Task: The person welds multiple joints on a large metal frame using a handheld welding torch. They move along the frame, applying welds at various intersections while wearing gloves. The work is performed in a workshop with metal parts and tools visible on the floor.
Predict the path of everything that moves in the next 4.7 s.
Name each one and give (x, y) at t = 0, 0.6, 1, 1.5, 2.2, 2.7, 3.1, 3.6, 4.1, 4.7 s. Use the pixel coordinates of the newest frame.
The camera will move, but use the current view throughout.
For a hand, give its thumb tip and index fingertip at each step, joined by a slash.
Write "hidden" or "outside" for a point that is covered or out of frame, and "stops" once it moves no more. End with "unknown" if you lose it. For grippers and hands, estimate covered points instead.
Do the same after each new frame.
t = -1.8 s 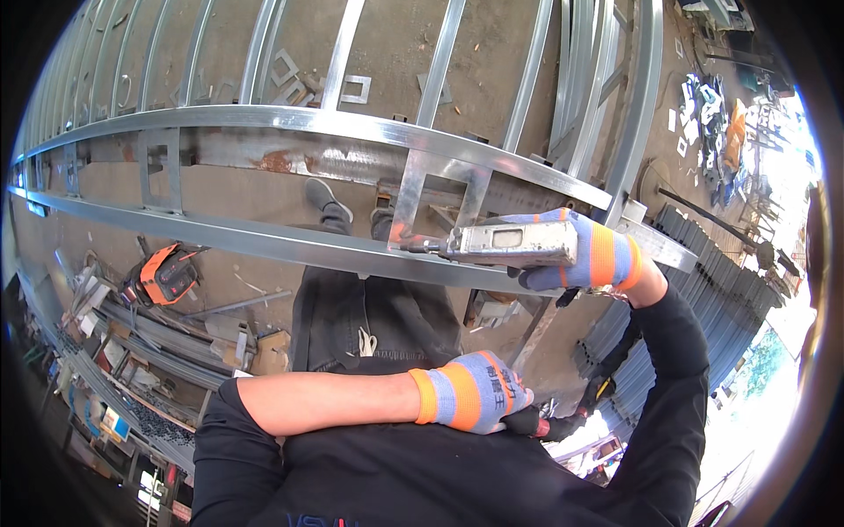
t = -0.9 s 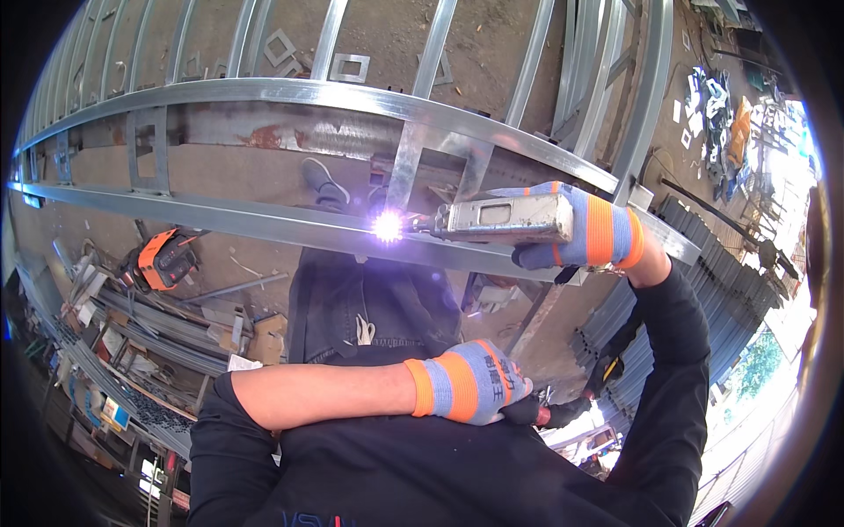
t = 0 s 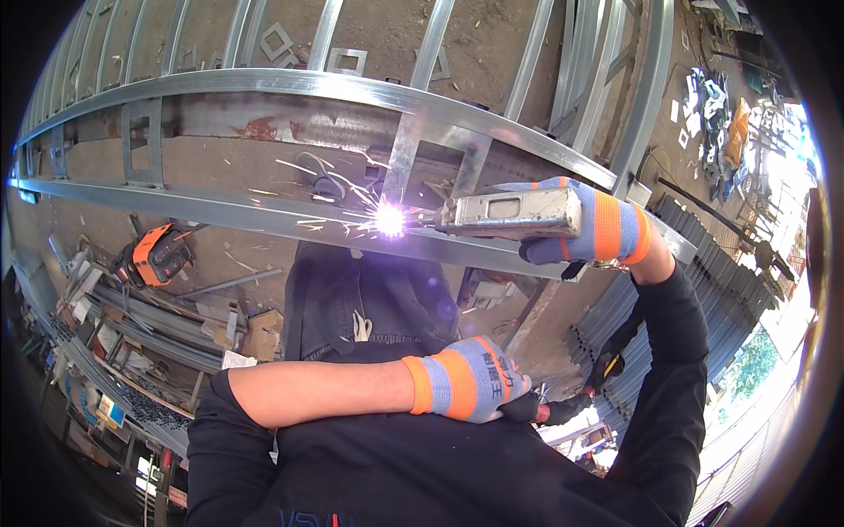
silver handheld welding torch: (506, 212) (563, 221) (554, 240) (556, 235) (556, 232) (562, 235) (584, 238) (510, 241) (506, 237) (505, 233)
black wrapped torch cable: (554, 412) (558, 422) (566, 416) (576, 400) (580, 395) (580, 395) (564, 388) (533, 367) (516, 375) (512, 376)
left hand: (494, 411)/(503, 385) (495, 413)/(509, 394) (506, 409)/(519, 391) (521, 403)/(528, 379) (523, 401)/(531, 377) (526, 401)/(532, 375) (512, 396)/(524, 372) (490, 375)/(495, 357) (470, 374)/(474, 364) (467, 378)/(472, 364)
right hand: (531, 258)/(507, 203) (584, 270)/(558, 210) (574, 282)/(543, 224) (575, 278)/(544, 220) (576, 266)/(539, 223) (580, 276)/(547, 218) (598, 271)/(571, 214) (528, 270)/(526, 218) (515, 269)/(520, 223) (510, 265)/(519, 219)

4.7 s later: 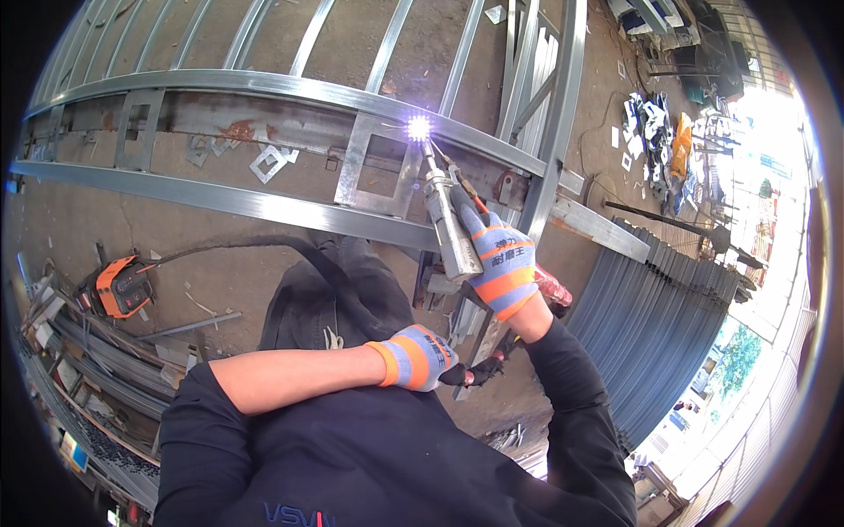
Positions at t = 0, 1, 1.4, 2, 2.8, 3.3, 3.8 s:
silver handheld welding torch: (450, 221) (461, 227) (419, 227) (401, 209) (401, 212) (410, 215) (450, 220)
left hand: (431, 379)/(435, 366) (432, 375)/(437, 366) (430, 379)/(434, 359) (420, 381)/(422, 362) (414, 376)/(421, 362) (419, 374)/(426, 360) (424, 365)/(430, 351)
right hand: (458, 252)/(461, 206) (470, 254)/(474, 207) (442, 252)/(426, 198) (426, 234)/(405, 185) (422, 237)/(405, 179) (425, 238)/(412, 180) (471, 256)/(463, 197)

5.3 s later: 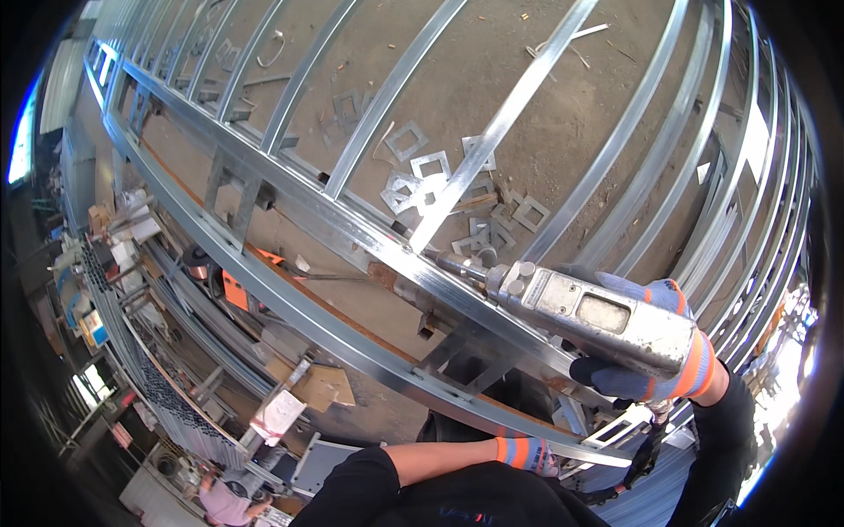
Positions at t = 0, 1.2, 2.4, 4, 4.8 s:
silver handheld welding torch: (587, 316) (559, 321) (555, 325) (751, 333) (675, 410)
black wrapped torch cable: (607, 495) (613, 485) (612, 483) (626, 491) (593, 498)
left hand: (542, 472)/(538, 468) (562, 472)/(556, 474) (563, 470)/(557, 470) (545, 471)/(548, 469) (577, 479)/(569, 472)
right hand: (591, 376)/(574, 282) (556, 371)/(535, 280) (553, 341)/(528, 292) (727, 392)/(741, 326) (668, 435)/(668, 396)

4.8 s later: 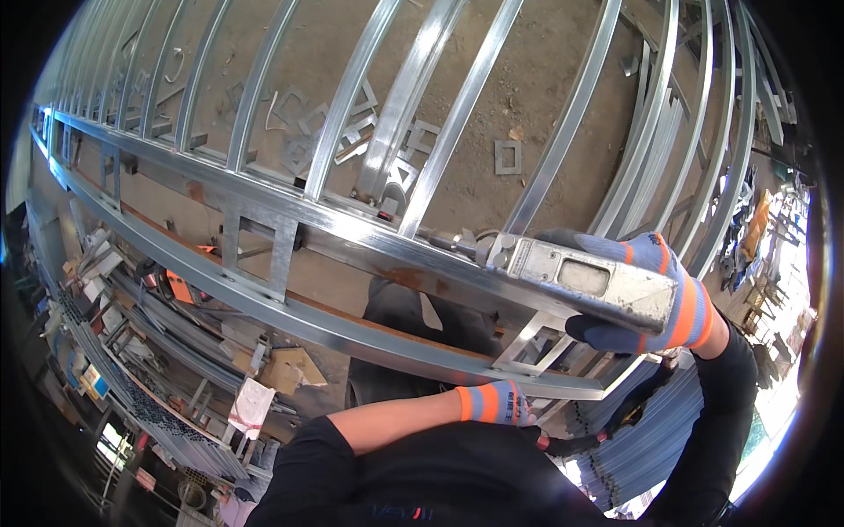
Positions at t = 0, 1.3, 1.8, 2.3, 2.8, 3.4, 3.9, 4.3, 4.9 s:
silver handheld welding torch: (580, 279) (561, 277) (563, 276) (568, 279) (575, 283) (626, 307) (618, 310) stops
black wrapped torch cable: (557, 447) (577, 441) (572, 443) stops
right hand: (586, 331)/(552, 254) (571, 319)/(533, 242) (568, 320)/(529, 245) (575, 320)/(537, 248) (582, 319)/(548, 253) (627, 341)/(604, 278) (624, 340)/(599, 277) (623, 342)/(597, 280) (619, 334)/(595, 273)

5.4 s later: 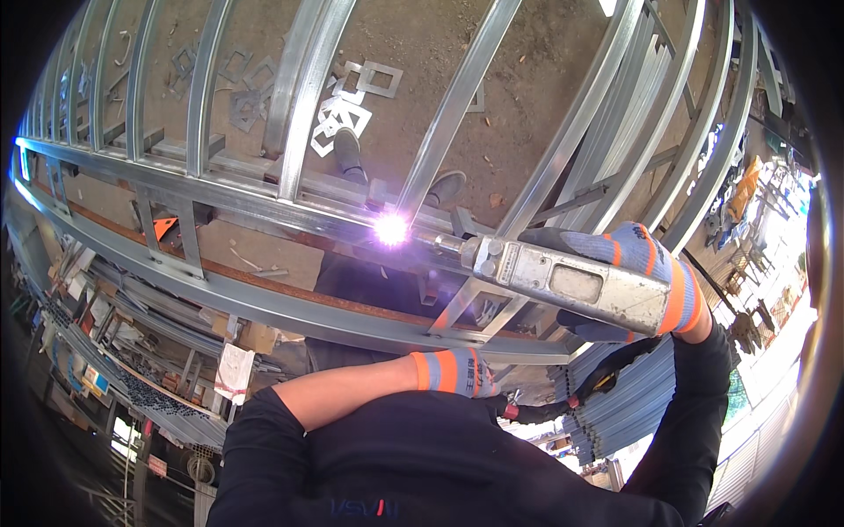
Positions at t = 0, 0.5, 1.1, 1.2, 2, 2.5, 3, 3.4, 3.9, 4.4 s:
silver handheld welding torch: (568, 283) (573, 284) (581, 287) (597, 288) (613, 306) (616, 309) (619, 312) (623, 314) (647, 310) (642, 313)
black wrapped torch cable: (525, 414) (525, 414) (525, 413) (524, 415) (534, 412) (533, 413) (535, 414) (535, 415) (529, 415) (562, 426)
left hand: (484, 391)/(481, 386) (484, 389)/(481, 384) (484, 390)/(481, 383) (484, 390)/(480, 385) (492, 392)/(493, 387) (489, 399)/(493, 389) (488, 404)/(495, 387) (484, 409)/(496, 388) (475, 406)/(490, 390) (516, 421)/(528, 407)
right hand: (574, 319)/(540, 239) (578, 317)/(543, 241) (588, 325)/(562, 249) (599, 327)/(577, 252) (619, 332)/(603, 275) (618, 335)/(602, 278) (620, 339)/(603, 280) (624, 342)/(611, 285) (637, 346)/(636, 285) (639, 339)/(638, 298)

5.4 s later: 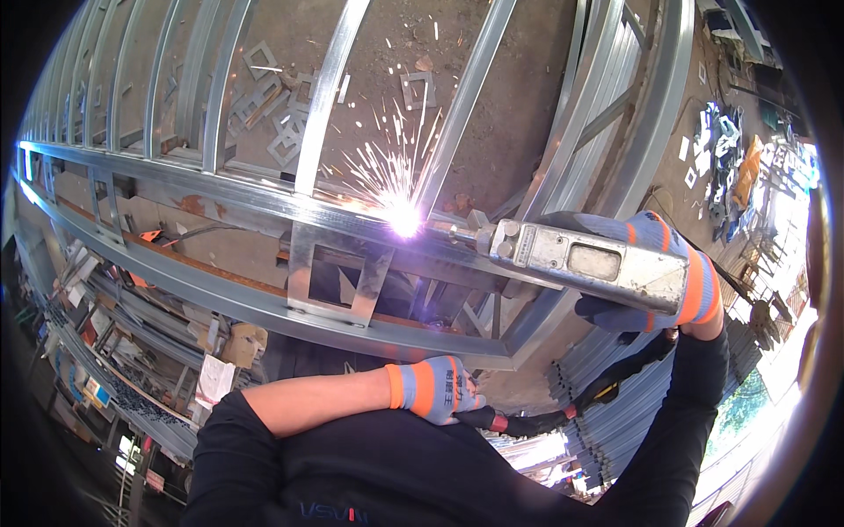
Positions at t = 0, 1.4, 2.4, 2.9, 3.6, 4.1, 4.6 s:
silver handheld welding torch: (587, 261) (588, 269) (636, 293) (636, 293) (638, 294) (641, 296) (643, 302)
black wrapped torch cable: (514, 426) (509, 426) (560, 454) (563, 447) stops
left hand: (452, 421)/(472, 400) (447, 421)/(465, 402) (496, 453)/(509, 433) (498, 449)/(511, 428) (501, 449)/(511, 427) (500, 447)/(511, 425) (495, 443)/(510, 425)
right hand: (592, 322)/(551, 231) (587, 312)/(552, 237) (635, 334)/(624, 268) (633, 328)/(619, 268) (641, 330)/(625, 277) (634, 319)/(621, 274) (645, 334)/(630, 269)

